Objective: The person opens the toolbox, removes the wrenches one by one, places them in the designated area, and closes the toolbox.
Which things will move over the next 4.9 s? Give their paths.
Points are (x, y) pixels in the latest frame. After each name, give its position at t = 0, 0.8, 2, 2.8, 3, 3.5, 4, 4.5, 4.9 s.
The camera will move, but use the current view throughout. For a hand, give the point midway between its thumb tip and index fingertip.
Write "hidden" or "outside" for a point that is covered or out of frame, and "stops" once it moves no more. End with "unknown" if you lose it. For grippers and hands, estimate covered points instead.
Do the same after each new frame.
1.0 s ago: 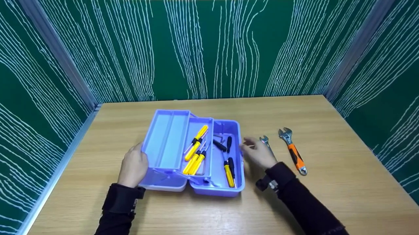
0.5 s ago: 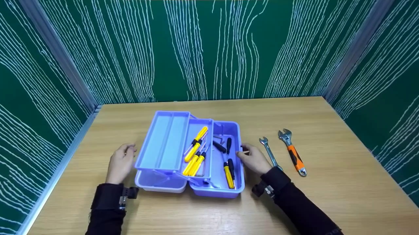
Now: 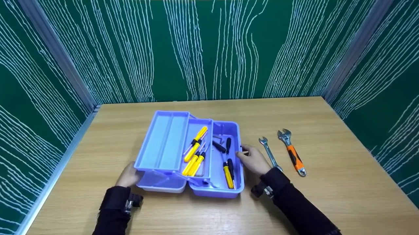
purple toolbox with white lid: (194, 155) (194, 153) (206, 150) (213, 149) (215, 150) stops
left hand: (156, 164) (152, 159) (183, 131) (239, 151) (246, 156) (253, 164) stops
right hand: (244, 147) (244, 148) (244, 148) (248, 147) (248, 146) (248, 147) (246, 154) (257, 154) (259, 148)

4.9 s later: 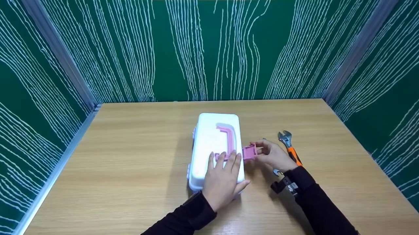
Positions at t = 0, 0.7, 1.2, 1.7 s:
right hand: (260, 149) (251, 145) (250, 148) (249, 149)

